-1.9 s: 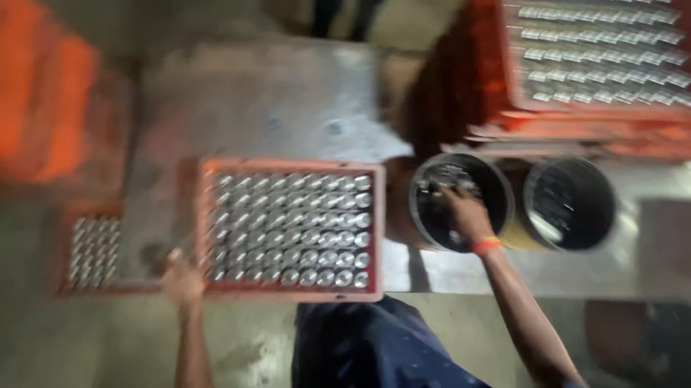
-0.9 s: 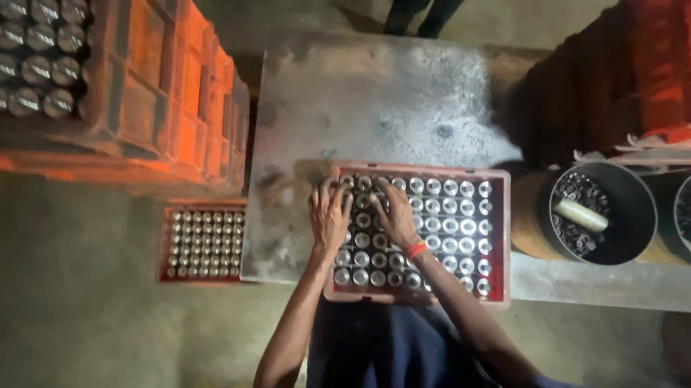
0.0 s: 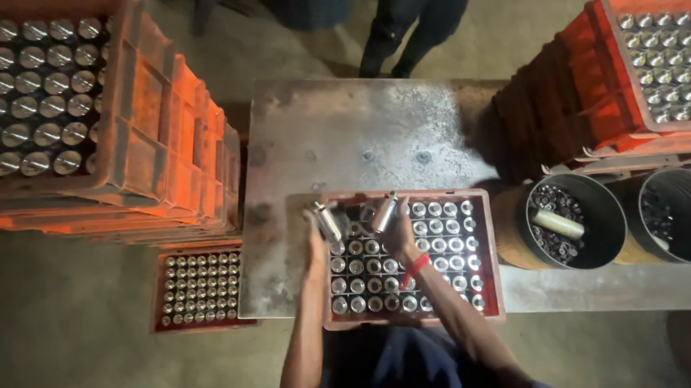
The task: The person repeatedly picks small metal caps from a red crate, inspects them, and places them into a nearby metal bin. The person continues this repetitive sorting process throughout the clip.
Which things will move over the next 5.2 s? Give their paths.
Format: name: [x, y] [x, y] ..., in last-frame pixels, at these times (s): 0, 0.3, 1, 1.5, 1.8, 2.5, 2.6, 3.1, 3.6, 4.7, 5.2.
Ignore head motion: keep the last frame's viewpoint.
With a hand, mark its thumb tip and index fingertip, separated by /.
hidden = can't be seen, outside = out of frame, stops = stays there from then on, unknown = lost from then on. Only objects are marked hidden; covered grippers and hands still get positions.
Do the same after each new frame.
steel cylinder: [385, 212] [356, 215] stops
steel cylinder: [384, 213] [384, 213] [399, 212] [387, 212] stops
steel cylinder: [402, 211] [402, 211] [402, 211] [402, 211] [402, 211] [392, 222] [396, 219] [403, 209] stops
steel cylinder: [419, 209] [419, 209] [419, 209] [419, 209] [419, 209] [442, 225] [426, 218] [419, 208] stops
steel cylinder: [450, 209] [450, 209] [450, 209] [450, 209] [450, 209] [450, 209] [450, 209] [456, 209] [472, 222] [451, 210] [451, 210]
steel cylinder: [466, 207] [466, 207] [466, 207] [466, 207] [466, 207] [466, 207] [466, 207] hidden hidden [480, 231] [464, 209]
left hand: [323, 211]/[327, 214] [340, 230]/[336, 209] [372, 210]/[363, 200] [371, 229]/[370, 211] [399, 222]/[391, 209] [390, 209]/[374, 198] [397, 219]/[387, 201] [434, 204]/[423, 195] [422, 207]/[413, 199] [366, 263]/[366, 257] [341, 261]/[334, 253]
right hand: [386, 196]/[382, 189] [356, 228]/[358, 207] [392, 210]/[391, 199] [389, 231]/[391, 208] [419, 220]/[418, 203] [433, 207]/[432, 201] [416, 221]/[424, 208] [440, 211]/[439, 195] [457, 209]/[462, 201] [463, 230]/[475, 215] [410, 265]/[414, 238]

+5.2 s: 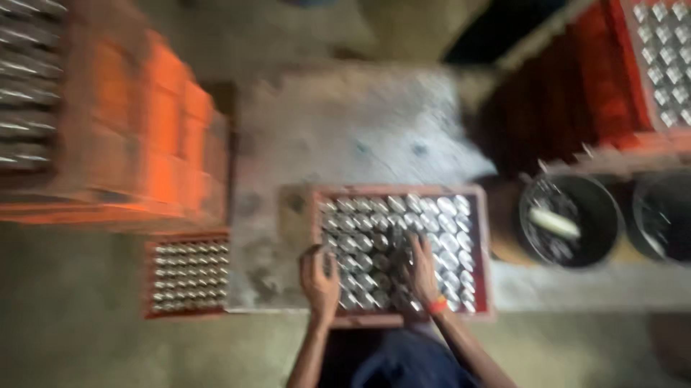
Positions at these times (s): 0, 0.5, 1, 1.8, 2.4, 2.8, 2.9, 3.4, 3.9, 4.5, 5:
steel cylinder: [347, 223] [345, 220] [344, 216] [371, 227] [351, 222] [346, 226] stops
steel cylinder: hidden hidden hidden hidden hidden hidden [332, 245] [329, 270] [332, 252] [330, 244] [330, 244]
steel cylinder: [346, 242] [346, 242] [346, 242] [346, 242] [346, 242] [349, 243] [349, 243] [383, 267] [346, 245] stops
steel cylinder: [327, 259] [327, 259] [327, 259] [327, 259] hidden hidden hidden hidden hidden [329, 261] [326, 282]
steel cylinder: [347, 262] [347, 262] [347, 262] [347, 262] [347, 262] [347, 262] [347, 262] [347, 262] [347, 262] [348, 263] [380, 269]
left hand: [331, 253]/[325, 245] [341, 221]/[322, 192] [332, 213]/[316, 199] [322, 223]/[316, 219] [334, 243]/[336, 225] [340, 246]/[326, 231] [340, 241]/[328, 224] [324, 257]/[326, 247] [335, 278]/[327, 260] [332, 271]/[323, 252] [325, 276]/[317, 265]
right hand: [402, 257]/[407, 230] [345, 218]/[345, 201] [345, 226]/[339, 206] [395, 212]/[384, 202] [368, 252]/[360, 229] [350, 248]/[351, 237] [349, 246]/[346, 235] [370, 267]/[398, 238] [357, 284]/[352, 264] [347, 272]/[348, 260] [389, 252]/[385, 246]

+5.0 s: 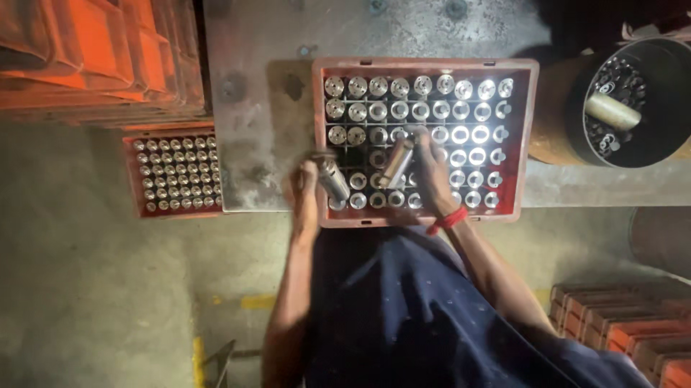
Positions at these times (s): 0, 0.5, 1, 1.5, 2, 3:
steel cylinder: [333, 179] [337, 159] [337, 159] [337, 159] [337, 159] hidden
steel cylinder: [396, 164] [360, 159] stops
steel cylinder: [357, 180] [360, 181] [374, 186] [361, 179] stops
left hand: [332, 172]/[321, 159] [343, 188]/[343, 173] [342, 198]/[331, 180] [341, 211]/[344, 182] [343, 206]/[341, 199] [363, 161]/[354, 143]
right hand: [407, 145]/[401, 138] [369, 205]/[369, 170] [378, 200]/[375, 184] [368, 213]/[363, 182] [364, 219]/[353, 198] [396, 165]/[395, 151]

